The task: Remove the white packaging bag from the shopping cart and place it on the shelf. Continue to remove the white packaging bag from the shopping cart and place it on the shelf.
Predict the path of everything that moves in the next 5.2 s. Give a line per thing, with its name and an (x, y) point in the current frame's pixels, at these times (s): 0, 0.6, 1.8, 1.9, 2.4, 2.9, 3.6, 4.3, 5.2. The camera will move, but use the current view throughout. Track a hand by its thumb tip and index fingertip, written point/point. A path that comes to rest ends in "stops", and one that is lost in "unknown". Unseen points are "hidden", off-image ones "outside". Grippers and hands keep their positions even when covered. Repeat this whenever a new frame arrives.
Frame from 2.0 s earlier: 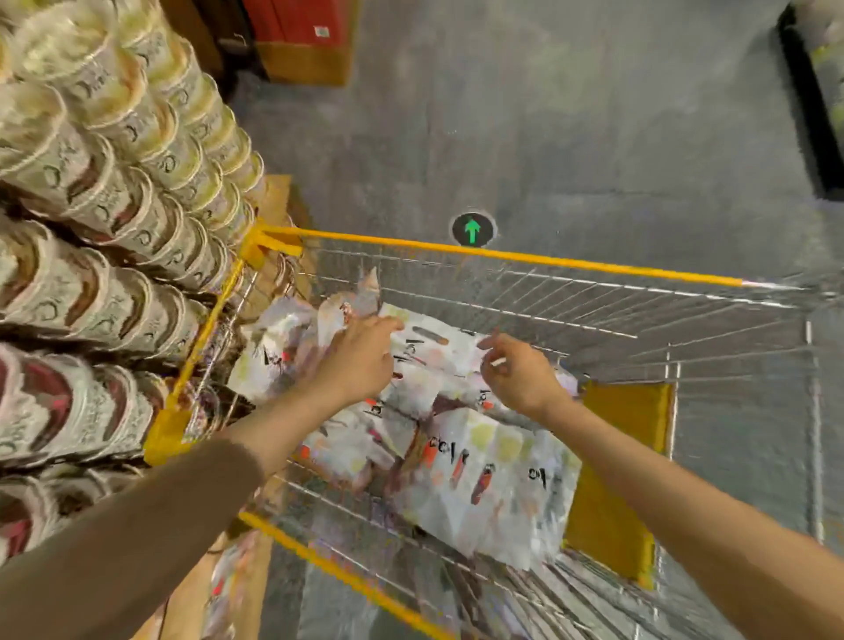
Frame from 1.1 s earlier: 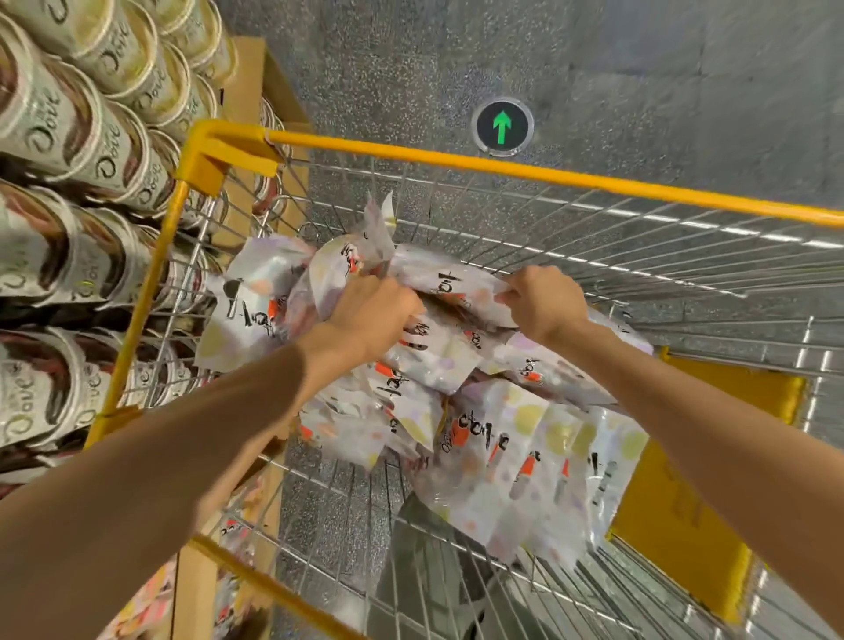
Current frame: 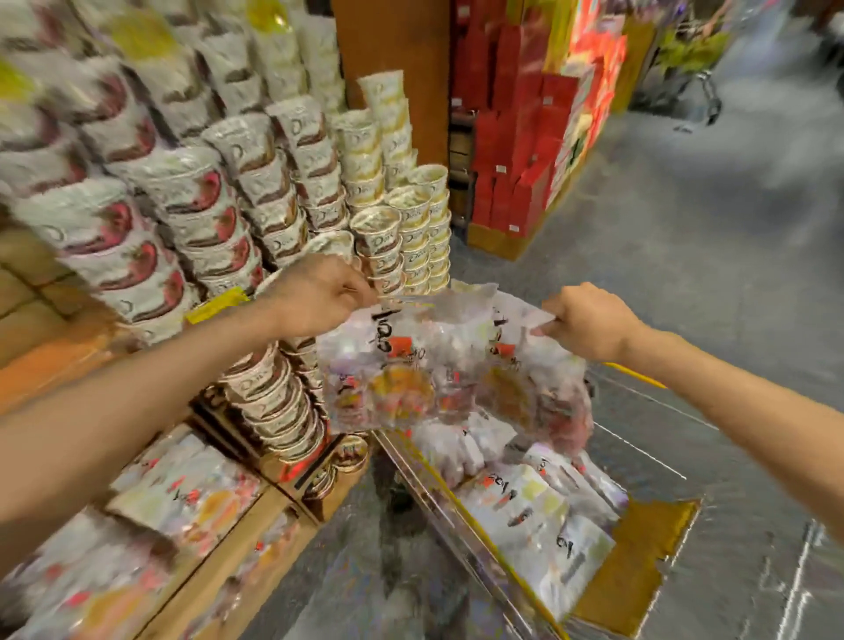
white jelly bag: (392, 369) outside outside outside outside outside stops
white jelly bag: (530, 380) (237, 403) (102, 402) (108, 403) (100, 410) (53, 388) (60, 378) stops
left hand: (362, 294)/(376, 302) outside outside outside outside outside (304, 329)/(324, 312) (463, 348)/(472, 334) (461, 349)/(466, 351)
right hand: (531, 326)/(541, 329) (198, 369)/(209, 374) (66, 353)/(53, 355) (70, 345)/(59, 350) (40, 362)/(19, 351) outside (405, 366)/(407, 320) (524, 405)/(525, 396) (496, 422)/(491, 421)

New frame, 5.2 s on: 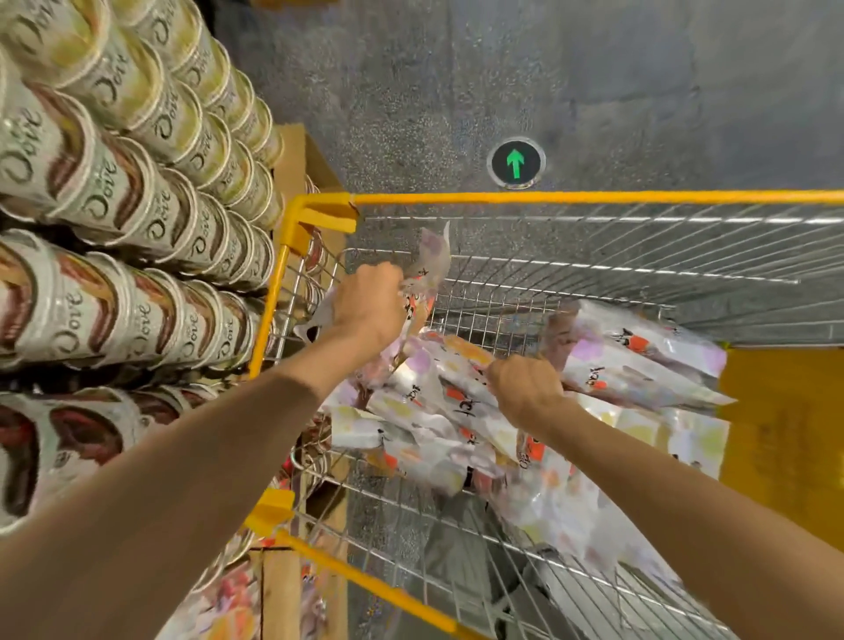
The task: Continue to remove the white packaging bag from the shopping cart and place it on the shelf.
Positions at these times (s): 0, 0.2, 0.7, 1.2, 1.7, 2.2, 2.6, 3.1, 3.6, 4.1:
white jelly bag: (417, 293) (416, 302) (337, 453) hidden hidden outside outside outside outside outside
white jelly bag: (458, 369) (469, 368) (593, 547) hidden hidden outside outside outside outside outside
left hand: (386, 293)/(395, 285) (386, 291)/(387, 298) (272, 377)/(278, 373) unknown
right hand: (512, 377)/(499, 372) (532, 373)/(514, 363) (646, 430)/(604, 402) unknown

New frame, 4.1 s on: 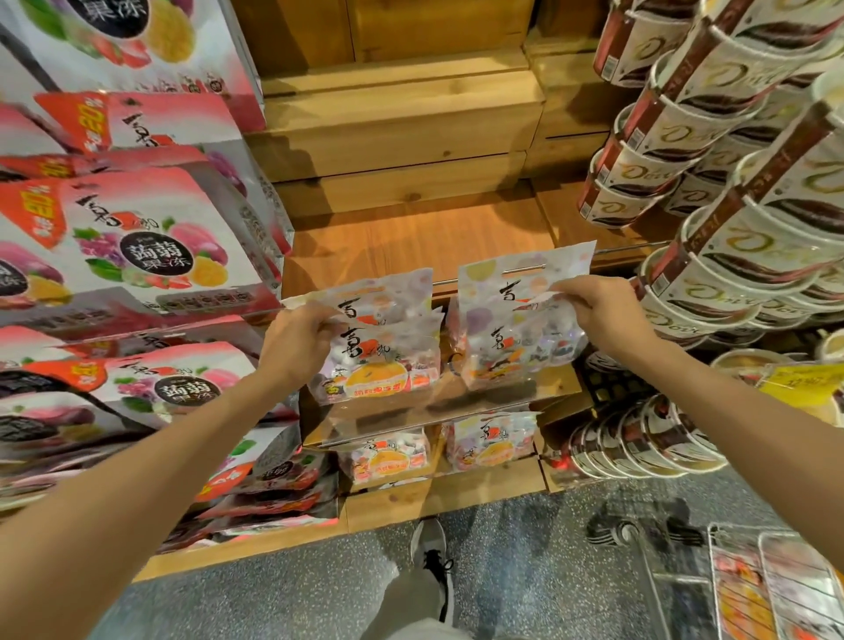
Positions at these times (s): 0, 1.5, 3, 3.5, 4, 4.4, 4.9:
left hand: (335, 321)/(344, 318) outside outside outside outside outside outside
right hand: (568, 295)/(555, 286) outside outside outside outside outside outside

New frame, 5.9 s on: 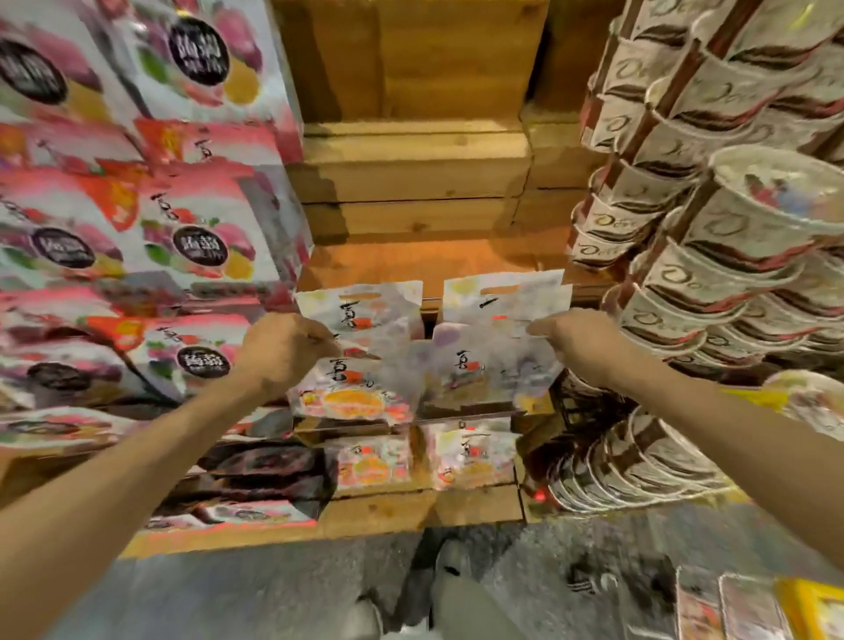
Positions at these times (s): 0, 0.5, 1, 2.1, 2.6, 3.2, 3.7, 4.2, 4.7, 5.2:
white jelly bag: (356, 389) (362, 382) (364, 370) (345, 389) stops
white jelly bag: (491, 369) (490, 380) (505, 384) stops
left hand: (340, 346)/(333, 349) (349, 318)/(352, 322) (351, 311)/(351, 314) (345, 354)/(348, 336) (606, 467)/(645, 448) outside outside outside/(839, 618) outside/(834, 639) outside
right hand: (560, 341)/(526, 332) (540, 358)/(540, 366) (386, 435)/(382, 428) (414, 419)/(415, 405) (682, 580)/(714, 518) outside outside outside outside outside

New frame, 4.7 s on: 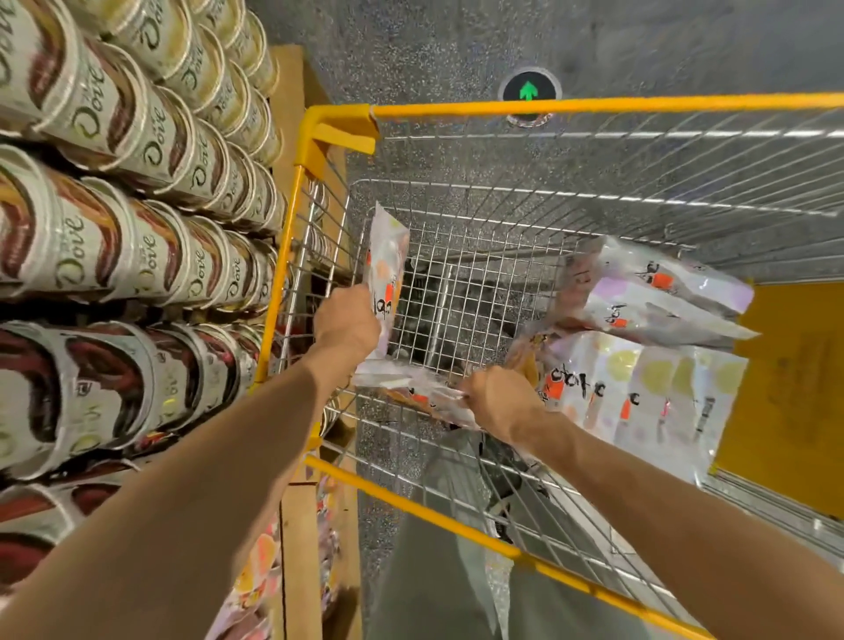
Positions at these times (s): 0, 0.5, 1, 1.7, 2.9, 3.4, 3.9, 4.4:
white jelly bag: (386, 274) (406, 302) hidden hidden outside outside outside outside
white jelly bag: (419, 392) (436, 443) outside hidden outside outside outside outside
left hand: (367, 314)/(362, 306) (351, 339)/(350, 312) unknown
right hand: (475, 400)/(465, 403) (519, 432)/(505, 427) unknown

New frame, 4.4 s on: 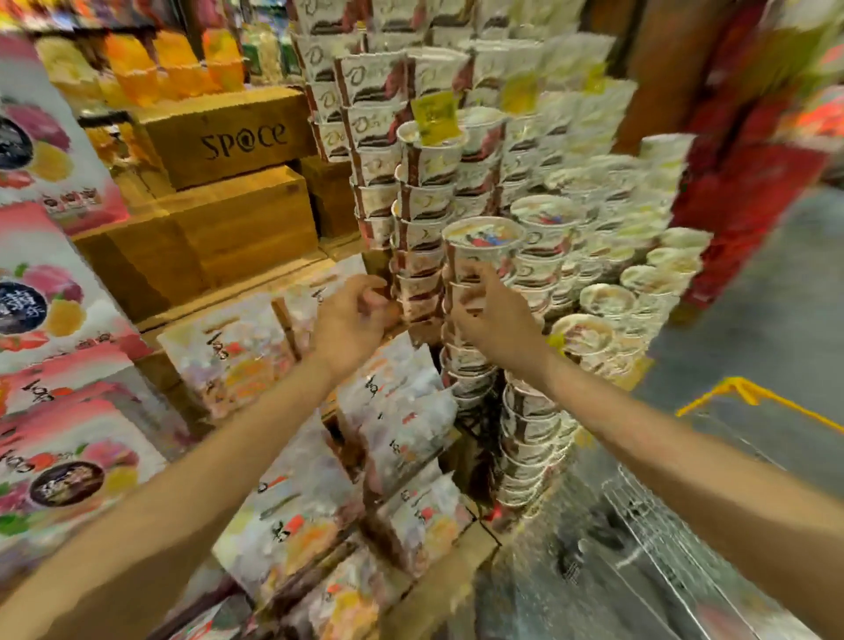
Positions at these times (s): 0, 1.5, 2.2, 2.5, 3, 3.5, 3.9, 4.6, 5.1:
white jelly bag: outside outside outside outside outside outside outside (241, 486) (211, 317)
white jelly bag: outside outside outside outside outside outside outside (421, 418) (336, 283)
left hand: (373, 300)/(382, 285) outside outside outside outside outside (830, 416)/(808, 410) (194, 380)/(181, 384) (161, 273)/(145, 293)
right hand: (450, 305)/(457, 265) outside outside outside outside outside outside (422, 346)/(406, 339) (328, 233)/(333, 241)

